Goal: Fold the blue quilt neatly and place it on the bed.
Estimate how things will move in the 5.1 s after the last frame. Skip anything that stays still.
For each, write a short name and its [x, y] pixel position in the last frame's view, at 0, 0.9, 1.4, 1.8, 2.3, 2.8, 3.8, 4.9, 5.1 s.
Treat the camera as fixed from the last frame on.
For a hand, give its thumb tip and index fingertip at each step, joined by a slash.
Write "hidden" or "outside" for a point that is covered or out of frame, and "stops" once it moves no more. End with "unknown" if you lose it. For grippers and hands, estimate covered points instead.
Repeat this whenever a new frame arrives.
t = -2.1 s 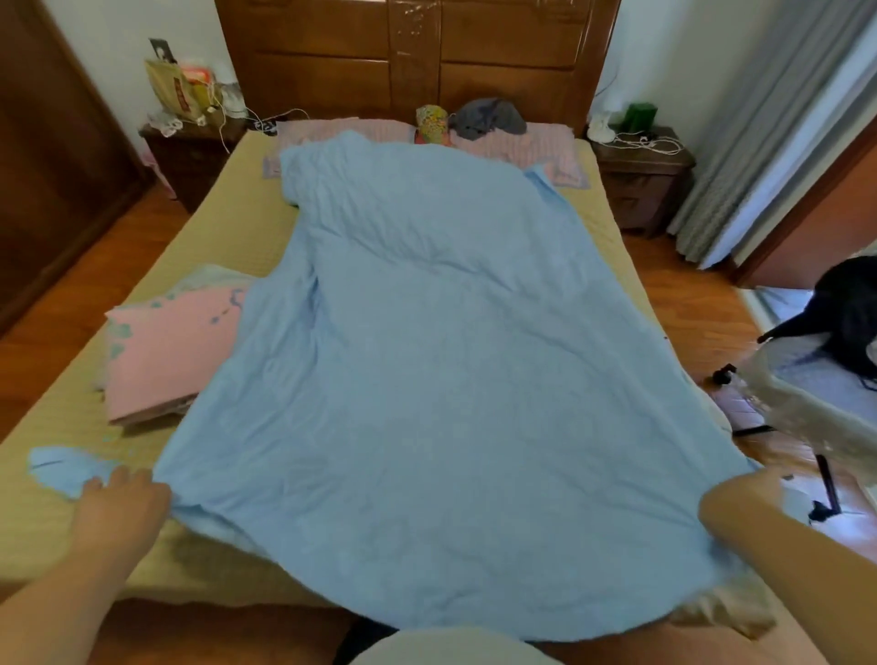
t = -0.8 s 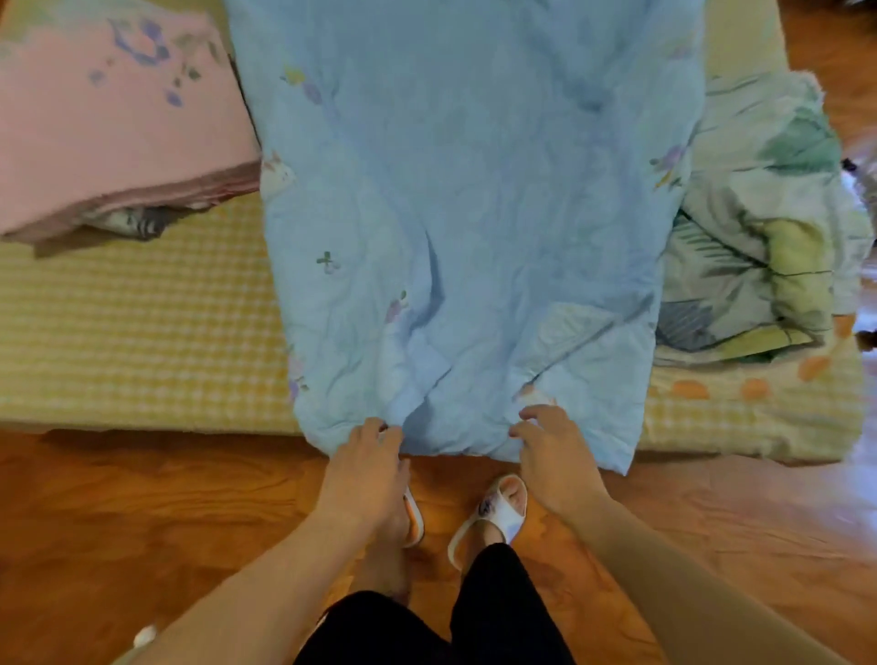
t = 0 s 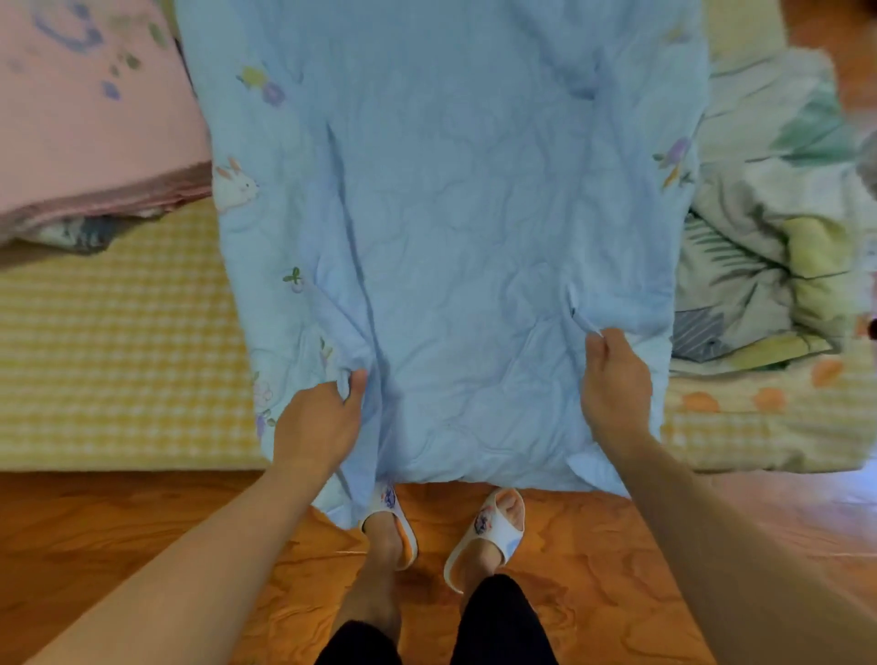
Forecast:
left hand: [359, 370]/[345, 416] outside outside outside unknown
right hand: [599, 340]/[592, 356] [375, 433]/[296, 468] outside unknown

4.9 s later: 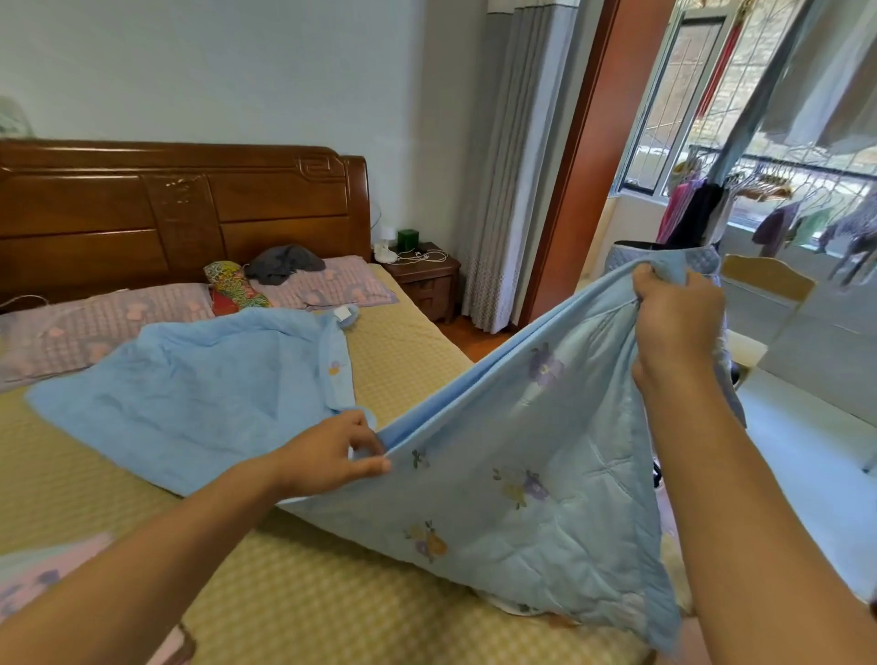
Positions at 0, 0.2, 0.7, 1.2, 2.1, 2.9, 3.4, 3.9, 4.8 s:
light blue quilt: [438, 452] [442, 454] [500, 400] [479, 358] [409, 424] [331, 485] [328, 520] [476, 437] [399, 337]
left hand: [390, 462]/[379, 467] [389, 450]/[371, 458] [379, 417]/[372, 415] [276, 313]/[262, 334] [179, 432]/[187, 423] [434, 524]/[420, 523] [454, 547]/[433, 545] [393, 447]/[378, 436] [162, 351]/[161, 342]
right hand: [645, 265]/[632, 279] [650, 254]/[642, 266] [764, 58]/[761, 65] [710, 72]/[689, 98] [606, 214]/[609, 219] [424, 567]/[388, 523] [451, 609]/[481, 594] [661, 221]/[647, 233] [541, 110]/[532, 122]

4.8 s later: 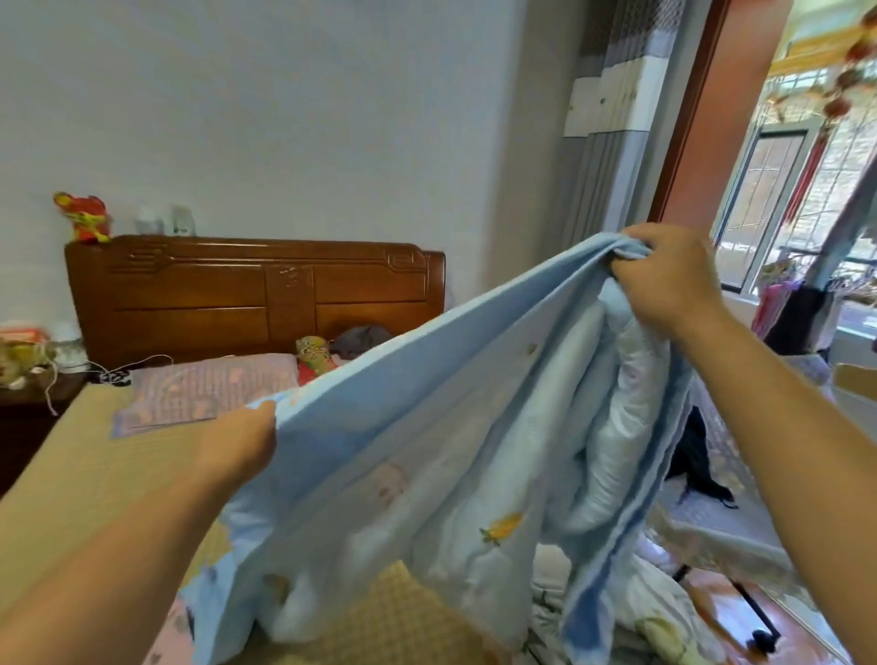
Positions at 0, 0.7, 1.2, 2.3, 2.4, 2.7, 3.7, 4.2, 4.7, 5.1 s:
light blue quilt: [473, 439] [501, 504] [489, 499] [478, 500] [476, 504] [473, 490] [484, 501] [465, 466] [442, 425] [352, 337]
left hand: [268, 426]/[268, 417] [421, 524]/[436, 533] [377, 487]/[367, 494] [368, 600]/[369, 585] [394, 586]/[388, 548] [457, 537]/[450, 489] [299, 559]/[314, 557] unknown
right hand: [616, 251]/[608, 260] [546, 284]/[546, 292] [562, 269]/[564, 274] [533, 277]/[541, 295] [521, 283]/[531, 302] [514, 274]/[532, 293] [585, 281]/[599, 287] unknown

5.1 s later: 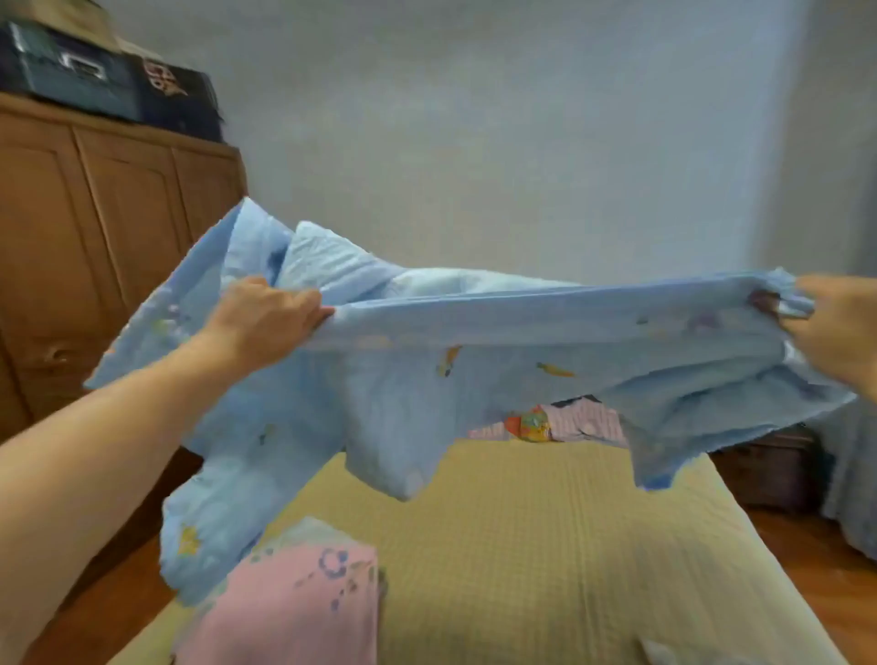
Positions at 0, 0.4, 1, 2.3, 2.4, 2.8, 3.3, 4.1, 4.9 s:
light blue quilt: [411, 363] outside outside outside outside outside outside outside outside
left hand: [317, 291]/[286, 311] outside outside [229, 490]/[247, 474] [182, 507]/[196, 505] outside outside outside outside
right hand: [761, 287]/[807, 322] outside [655, 660]/outside outside outside outside outside [524, 641]/outside outside

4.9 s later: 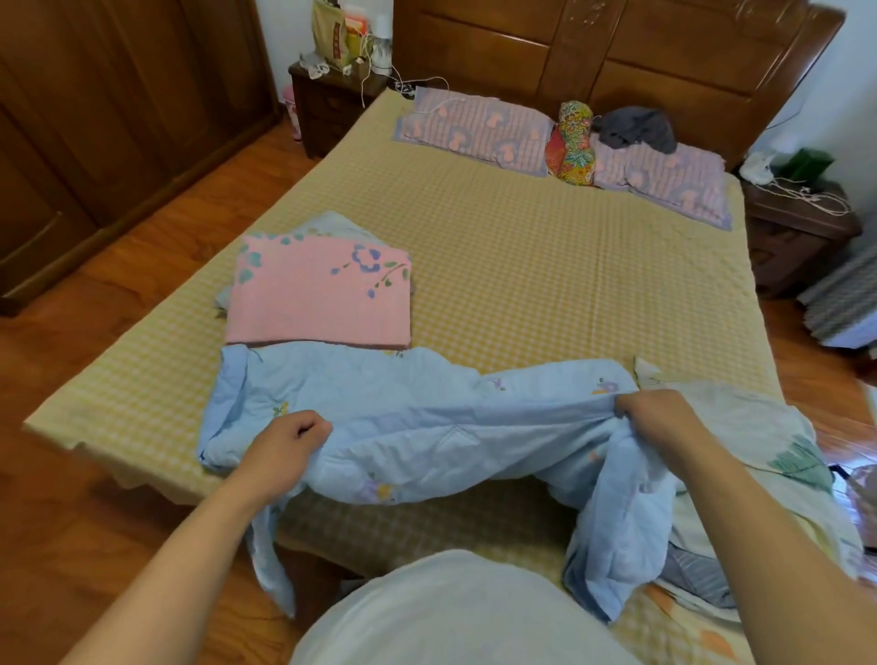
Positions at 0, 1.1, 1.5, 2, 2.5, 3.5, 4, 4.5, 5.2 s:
light blue quilt: [445, 425] [543, 358] [532, 391] [502, 402] [501, 390] [561, 159] [447, 388] [443, 429] [451, 430]
left hand: [332, 424]/[313, 445] [397, 328]/[392, 320] [424, 450]/[417, 443] [434, 421]/[429, 401] [467, 473]/[482, 447] outside [223, 450]/[246, 428] [239, 490]/[227, 518] [249, 468]/[259, 465]
right hand: [619, 407]/[623, 417] [686, 278]/[681, 296] [654, 304]/[659, 324] [574, 310]/[588, 342] [581, 276]/[606, 299] outside [559, 531]/[544, 470] [527, 587]/[507, 526] [542, 591]/[519, 519]

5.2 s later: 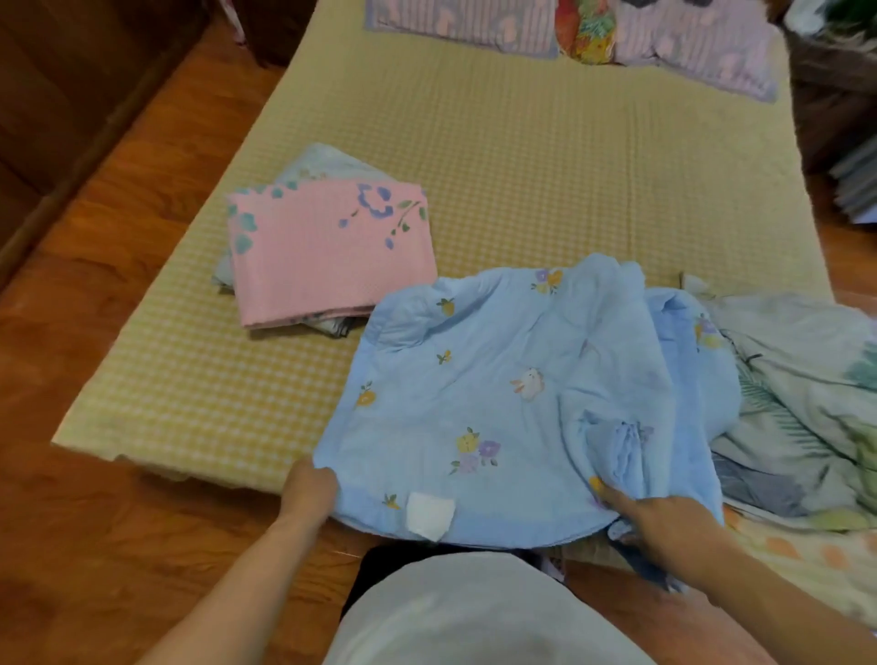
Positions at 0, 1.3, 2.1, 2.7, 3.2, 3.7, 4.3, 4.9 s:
light blue quilt: [528, 404] [619, 417] [566, 429] [548, 441] [551, 449] [515, 355] [437, 351] [522, 392]
left hand: [321, 477]/[327, 468] [462, 303]/[461, 323] [464, 408]/[458, 429] [406, 433]/[390, 405] [424, 429]/[419, 439] [407, 116]/[423, 97] [359, 405]/[364, 404] [507, 490]/[512, 454]
right hand: [651, 557]/[612, 486] [773, 555]/[832, 570] [722, 592]/[769, 595] [707, 600]/[699, 603] [699, 614]/[737, 615] [678, 445]/[729, 461] [417, 478]/[410, 454] unknown

